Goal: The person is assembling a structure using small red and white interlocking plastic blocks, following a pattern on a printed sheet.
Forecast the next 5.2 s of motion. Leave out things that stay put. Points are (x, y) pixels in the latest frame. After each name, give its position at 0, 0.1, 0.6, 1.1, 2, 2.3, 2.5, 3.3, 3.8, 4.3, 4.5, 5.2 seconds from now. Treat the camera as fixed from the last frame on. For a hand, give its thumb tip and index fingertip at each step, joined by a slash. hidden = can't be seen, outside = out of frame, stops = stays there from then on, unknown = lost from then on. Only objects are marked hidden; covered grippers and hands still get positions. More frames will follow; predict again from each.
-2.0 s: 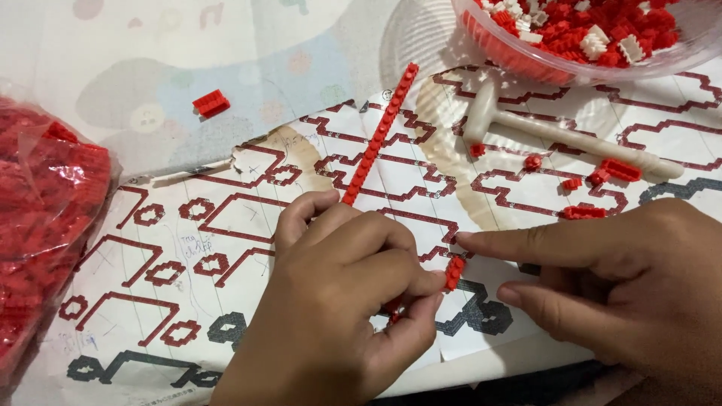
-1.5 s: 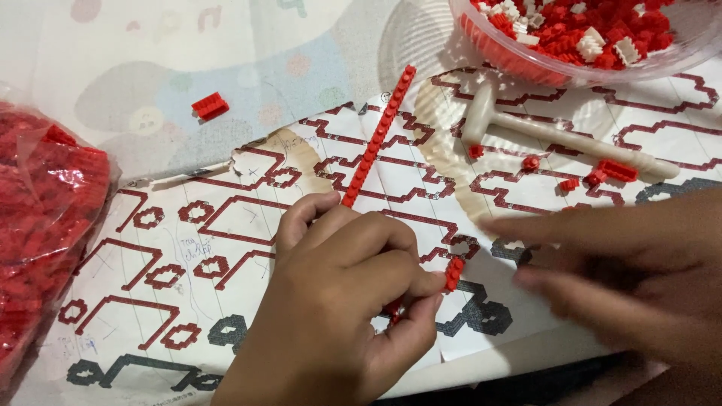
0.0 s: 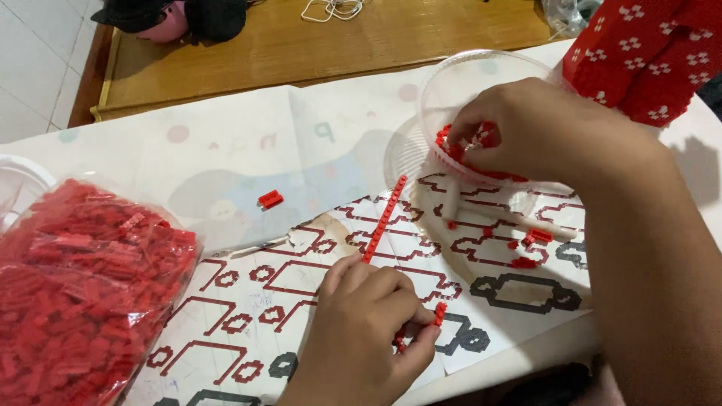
tiny red block: hidden hidden hidden hidden (485, 284) (440, 309) (439, 301) (432, 314) (432, 316) (428, 318) (433, 313) (431, 301)
left hand: (431, 321)/(410, 332) (429, 320)/(409, 333) (431, 320)/(418, 325) (428, 320)/(416, 320) (420, 315)/(419, 308) (409, 321)/(409, 320) (401, 321)/(398, 325) (412, 322)/(397, 330) (415, 325)/(401, 330) (410, 328)/(402, 331) (413, 327)/(406, 332) (417, 323)/(393, 334)
right hand: (475, 151)/(458, 158) (469, 152)/(458, 156) (476, 143)/(473, 160) (506, 272)/(493, 260) (485, 304)/(484, 283) (446, 312)/(445, 304) (445, 302)/(437, 300) (439, 310)/(435, 307) (445, 307)/(435, 313) (451, 381)/(435, 318) (458, 401)/(434, 317) (500, 350)/(428, 308)

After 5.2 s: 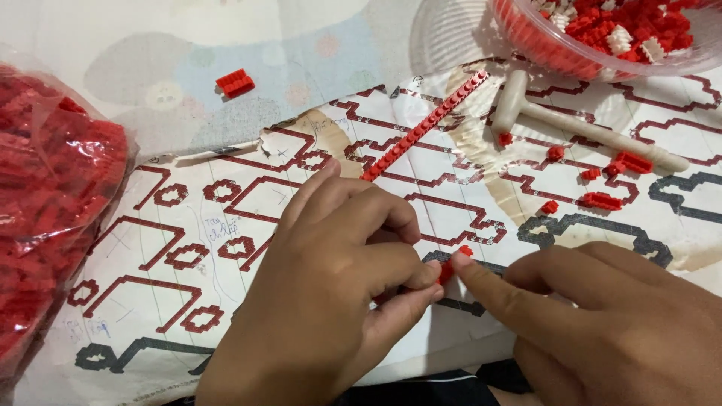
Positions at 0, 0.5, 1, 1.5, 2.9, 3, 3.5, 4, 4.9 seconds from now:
red and white block assembly with a long thin arm: (379, 168) (381, 172) (372, 181) (369, 182) (374, 182) (374, 182) (372, 182) (371, 183) (455, 357)
tiny red block: (465, 251) (468, 254) (468, 255) (467, 256) (472, 253) (472, 254) (471, 254) (479, 228) (513, 249)
left hand: (440, 280)/(404, 294) (440, 288)/(417, 291) (439, 283)/(440, 272) (440, 290)/(445, 263) (438, 302)/(441, 274) (421, 308)/(435, 267) (425, 282)/(431, 280) (441, 284)/(451, 248) (444, 278)/(463, 240)
right hand: (544, 317)/(454, 256) (574, 287)/(520, 239) (574, 281)/(562, 260) (573, 280)/(558, 253) (572, 268)/(557, 262) (576, 267)/(560, 258) (573, 262)/(562, 256) (574, 255)/(563, 257) (568, 247)/(557, 254)

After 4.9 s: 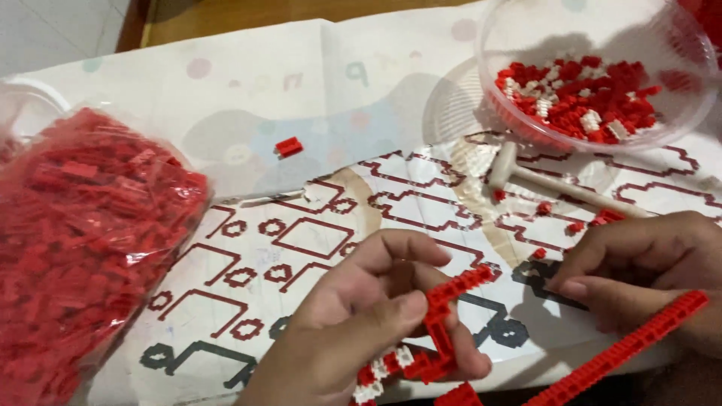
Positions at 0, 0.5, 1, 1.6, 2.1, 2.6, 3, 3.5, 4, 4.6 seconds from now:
red and white block assembly with a long thin arm: (438, 355) (439, 360) (429, 362) (428, 361) (430, 361) (431, 361) (433, 360) (433, 361) (432, 365) (244, 277)
tiny red block: (483, 274) (495, 309) (481, 316) (478, 314) (479, 312) (480, 313) (482, 313) (483, 314) (485, 320) (477, 307)
left hand: (429, 292)/(449, 268) (430, 321)/(443, 322) (416, 325)/(430, 331) (423, 316)/(433, 319) (431, 313)/(432, 310) (432, 314)/(432, 309) (433, 314)/(435, 308) (435, 315)/(437, 307) (432, 322)/(438, 310) (237, 361)/(259, 289)
right hand: (565, 290)/(557, 297) (573, 299)/(556, 296) (568, 299)/(554, 296) (569, 299)/(522, 270) (567, 299)/(521, 274) (568, 297)/(520, 273) (566, 298)/(520, 276) (567, 299)/(517, 273) (571, 296)/(521, 268) (585, 270)/(553, 265)

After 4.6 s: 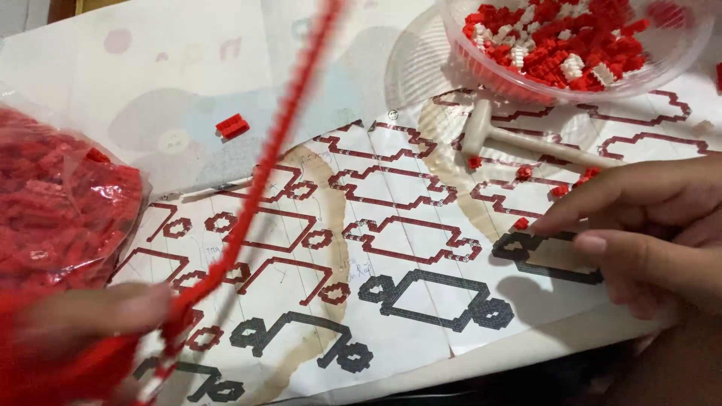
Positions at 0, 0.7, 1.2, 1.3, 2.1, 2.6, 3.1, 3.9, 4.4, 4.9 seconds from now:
red and white block assembly with a long thin arm: (214, 276) (365, 197) (363, 192) (361, 192) (355, 204) stops
tiny red block: (460, 291) (448, 275) (434, 280) (432, 281) (434, 286) hidden hidden hidden hidden hidden
tiny red block: (520, 223) (520, 223) (525, 257) (518, 259) (476, 269) (448, 285) stops
left hand: (215, 367)/(233, 287) (426, 311)/(426, 298) (406, 297)/(398, 317) (410, 307)/(404, 308) (415, 292)/(401, 307) (417, 291)/(396, 311) (420, 293)/(399, 310) (424, 294)/(403, 311) stops
right hand: (575, 237)/(540, 234) (550, 247)/(541, 200) (511, 238)/(500, 230) (515, 256)/(483, 242) (483, 270)/(470, 264) (455, 282)/(444, 279) (453, 281)/(442, 277) (456, 284)/(441, 281) (459, 287)/(440, 280) (454, 284)/(442, 280)

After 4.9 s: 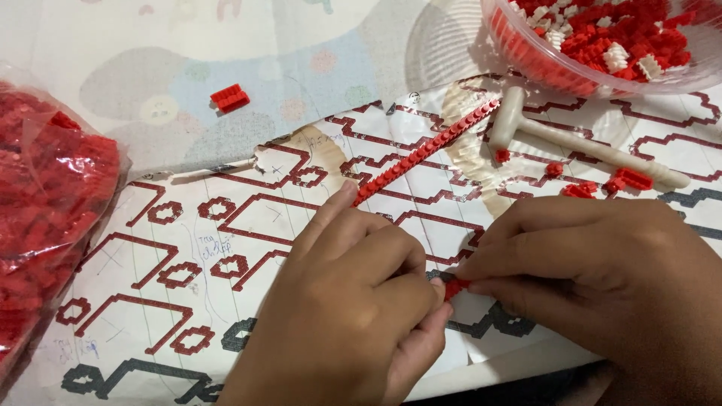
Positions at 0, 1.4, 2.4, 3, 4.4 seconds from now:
red and white block assembly with a long thin arm: (372, 187) (374, 187) (378, 186) (368, 194) (357, 196)
tiny red block: (554, 169) (554, 169) (554, 169) (543, 198) (459, 282)
left hand: (439, 297)/(420, 307) (434, 308)/(424, 305) (447, 296)/(431, 315) (434, 297)/(414, 325) (438, 292)/(420, 308)
right hand: (473, 282)/(459, 278) (452, 376)/(451, 281) (553, 260)/(525, 236) (535, 187)/(544, 177) (472, 280)/(465, 274)

